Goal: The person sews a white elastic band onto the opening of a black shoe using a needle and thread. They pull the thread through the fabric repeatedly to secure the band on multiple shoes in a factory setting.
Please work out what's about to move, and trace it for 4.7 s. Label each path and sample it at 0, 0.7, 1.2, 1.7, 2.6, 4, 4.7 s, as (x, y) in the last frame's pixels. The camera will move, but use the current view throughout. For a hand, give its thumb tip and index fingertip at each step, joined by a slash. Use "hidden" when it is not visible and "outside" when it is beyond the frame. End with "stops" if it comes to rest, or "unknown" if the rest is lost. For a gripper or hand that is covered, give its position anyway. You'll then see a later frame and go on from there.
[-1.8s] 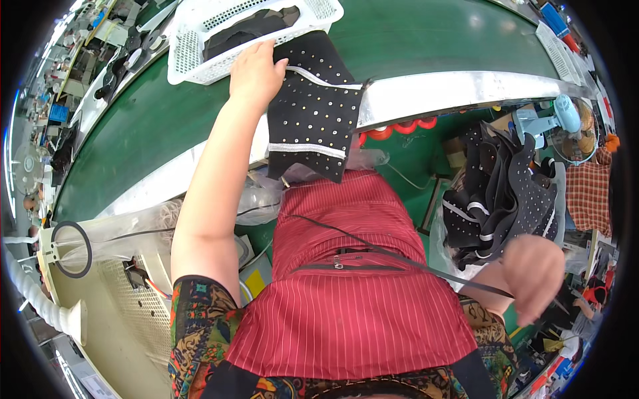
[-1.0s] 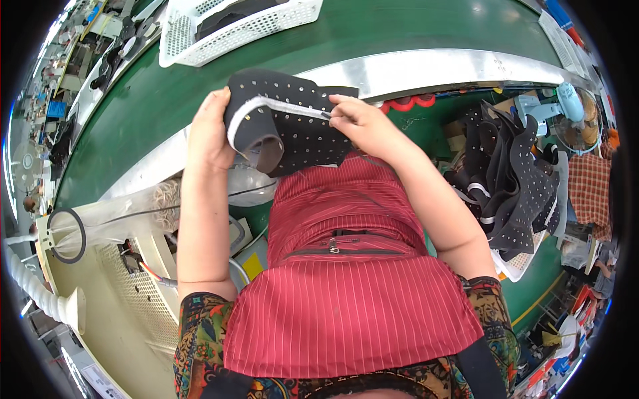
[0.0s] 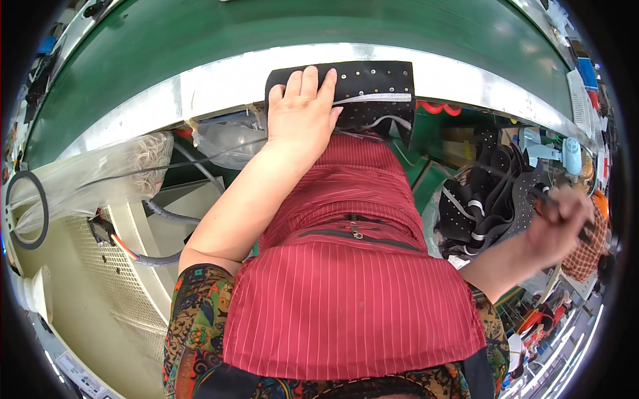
black studded shoe upper: (349, 95) (323, 93) (318, 97) (318, 100) (331, 93) (293, 91) (360, 93)
long black binding tape: (215, 157) (202, 146) (202, 145) (205, 145) (210, 139) (229, 136) (251, 124)
metal thread snips: (547, 199) (304, 46) (292, 54) (301, 55) (377, 56) (371, 82) (419, 70)
left hand: (334, 111)/(333, 73) (288, 100)/(291, 81) (279, 104)/(282, 86) (280, 105)/(284, 85) (283, 103)/(306, 70) (343, 100)/(350, 82) (342, 103)/(348, 84)
right hand: (583, 207)/(577, 204) (293, 63)/(297, 66) (293, 69)/(301, 69) (298, 69)/(313, 70) (360, 64)/(371, 69) (374, 87)/(383, 87) (406, 75)/(410, 78)

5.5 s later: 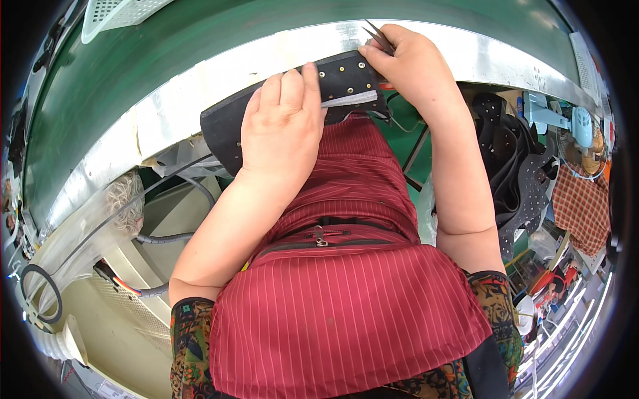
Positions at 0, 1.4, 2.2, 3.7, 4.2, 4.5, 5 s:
black studded shoe upper: (327, 90) (334, 139) (373, 125) (373, 164) (371, 163) (368, 176) (361, 170)
long black binding tape: (190, 165) (158, 215) (303, 169) (178, 253) (177, 247) (320, 214) (318, 214)
metal thread snips: (380, 38) (404, 154) (448, 177) (432, 112) (455, 134) (484, 152) (460, 133)
left hand: (318, 110)/(323, 64) (279, 96)/(276, 82) (328, 33)/(318, 8) (369, 124)/(377, 92) (350, 102)/(350, 74) (357, 113)/(364, 87) (345, 121)/(361, 101)
right hand: (367, 48)/(381, 51) (404, 164)/(411, 154) (455, 186)/(461, 183) (391, 127)/(409, 99) (392, 156)/(390, 133) (427, 157)/(403, 146) (404, 138)/(407, 140)

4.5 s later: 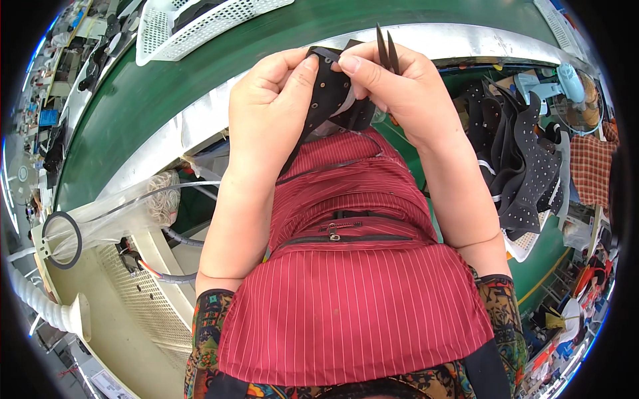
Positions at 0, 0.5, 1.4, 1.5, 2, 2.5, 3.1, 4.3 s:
black studded shoe upper: (329, 98) (325, 97) (311, 96) (309, 95) (303, 97) (291, 133) (286, 160) (291, 144)
long black binding tape: (319, 168) (318, 167) (319, 157) (320, 156) (324, 153) (252, 188) (238, 213) (243, 212)
metal thread snips: (387, 53) (377, 56) (384, 57) (382, 53) (369, 46) (337, 73) (333, 84) (366, 57)
left hand: (312, 63)/(317, 54) (305, 65)/(315, 59) (270, 66)/(281, 67) (267, 66)/(278, 65) (258, 68)/(268, 66) (277, 112)/(272, 82) (283, 125)/(286, 117) (268, 128)/(280, 104)
right hand: (347, 63)/(340, 71) (339, 66)/(350, 75) (345, 66)/(352, 65) (345, 63)/(352, 61) (332, 61)/(341, 59) (305, 94)/(313, 89) (303, 115)/(308, 107) (327, 81)/(344, 80)

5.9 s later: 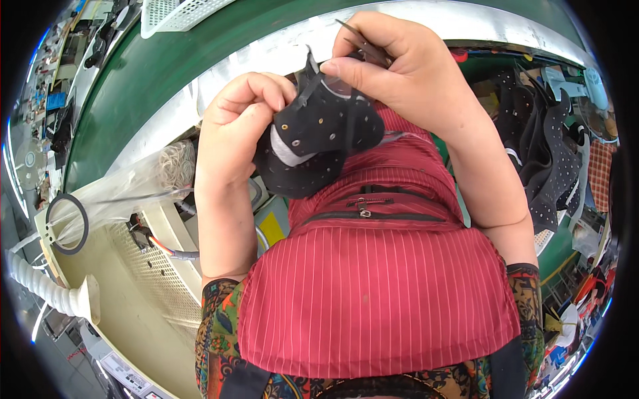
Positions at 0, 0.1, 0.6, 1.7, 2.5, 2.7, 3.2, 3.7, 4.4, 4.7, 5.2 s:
black studded shoe upper: (315, 130) (309, 135) (303, 132) (358, 127) (306, 76) (307, 65) (324, 71) (315, 84) (319, 76) (325, 74) (324, 80)
long black binding tape: (350, 125) (341, 125) (350, 123) (363, 100) (323, 120) (324, 115) (326, 60) (195, 150) (205, 153) (205, 156) (205, 163)
metal thread snips: (364, 45) (361, 52) (407, 138) (424, 51) (325, 31) (334, 11) (340, 0) (310, 51) (325, 14) (319, 22) (310, 39)
left hand: (270, 105)/(279, 97) (259, 95)/(274, 82) (275, 120)/(269, 78) (304, 128)/(316, 95) (281, 65)/(286, 60) (273, 63)/(280, 62) (277, 76)/(285, 75) (286, 74)/(294, 67) (284, 72)/(294, 59) (283, 75)/(293, 61) (291, 89)/(285, 84)
right hand: (340, 66)/(352, 56) (335, 78)/(344, 68) (411, 151)/(406, 130) (399, 83)/(387, 73) (315, 46)/(307, 21) (319, 23)/outside (333, 12)/outside (321, 53)/(315, 39) (311, 38)/(318, 34) (308, 38)/(315, 35) (307, 52)/(319, 47)

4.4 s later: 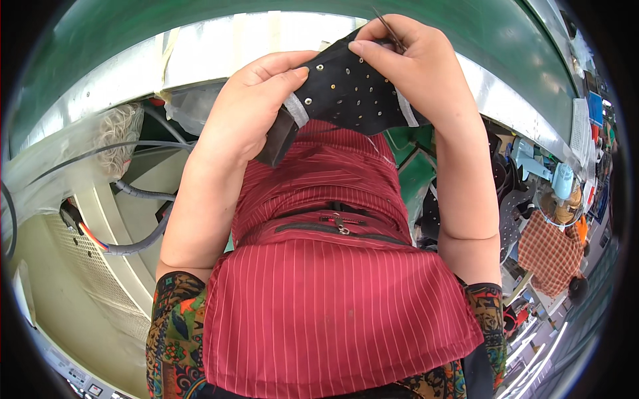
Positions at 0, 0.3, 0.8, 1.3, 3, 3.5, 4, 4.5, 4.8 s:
black studded shoe upper: (341, 95) (346, 93) (335, 92) (339, 94) (360, 166) (346, 153) (352, 164) (345, 133) (339, 147)
long black binding tape: (165, 143) (163, 145) (158, 146) (165, 134) (151, 195) (158, 189) (156, 187) (150, 173) (141, 173)
metal thread snips: (390, 32) (371, 31) (343, 38) (344, 44) (418, 85) (415, 95) (399, 81) (387, 86) (408, 84)
left hand: (304, 71)/(318, 57) (300, 73)/(315, 58) (291, 85)/(286, 75) (312, 87)/(308, 86) (334, 136)/(352, 107) (328, 125)/(343, 100) (324, 132)/(343, 105) (318, 113)/(329, 100) (318, 110)/(335, 83)
right hand: (359, 49)/(365, 45) (349, 42)/(355, 41) (333, 53)/(346, 51) (333, 59)/(347, 51) (399, 103)/(419, 99) (391, 111)/(411, 105) (378, 101)/(399, 97) (372, 100)/(384, 84) (379, 101)/(393, 84)

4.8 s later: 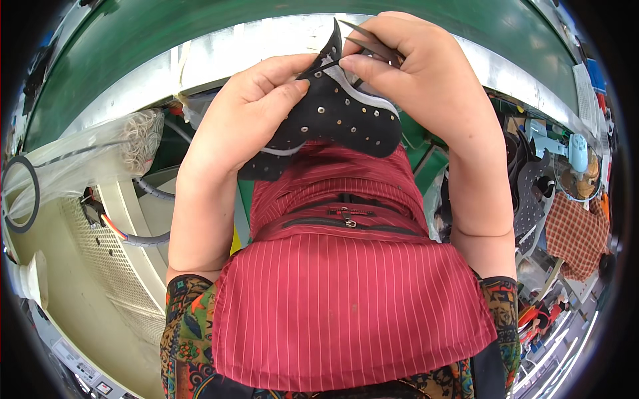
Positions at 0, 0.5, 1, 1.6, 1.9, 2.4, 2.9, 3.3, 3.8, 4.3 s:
black studded shoe upper: (327, 112) (336, 112) (329, 109) (335, 110) (341, 108) (355, 106) (351, 126) (354, 160) (305, 116) (339, 207)
long black binding tape: (160, 141) (165, 140) (171, 131) (177, 128) (182, 123) (188, 123) (188, 122) (180, 137) (352, 108) (395, 129)
metal thread snips: (371, 44) (363, 37) (354, 42) (391, 20) (387, 20) (367, 40) (356, 59) (376, 90) (403, 119) (449, 93)
left hand: (305, 83)/(319, 63) (311, 87)/(320, 67) (307, 75)/(318, 66) (305, 81)/(319, 69) (304, 87)/(317, 71) (320, 97)/(328, 83) (333, 103)/(333, 98) (325, 131)/(330, 124) (239, 80)/(241, 62) (329, 188)/(334, 174)
right hand: (349, 62)/(361, 48) (345, 57)/(360, 48) (337, 62)/(346, 53) (366, 38)/(377, 42) (365, 37)/(375, 44) (350, 65)/(358, 69) (343, 86)/(346, 89) (357, 138)/(353, 118) (384, 166)/(394, 157) (451, 101)/(452, 88)

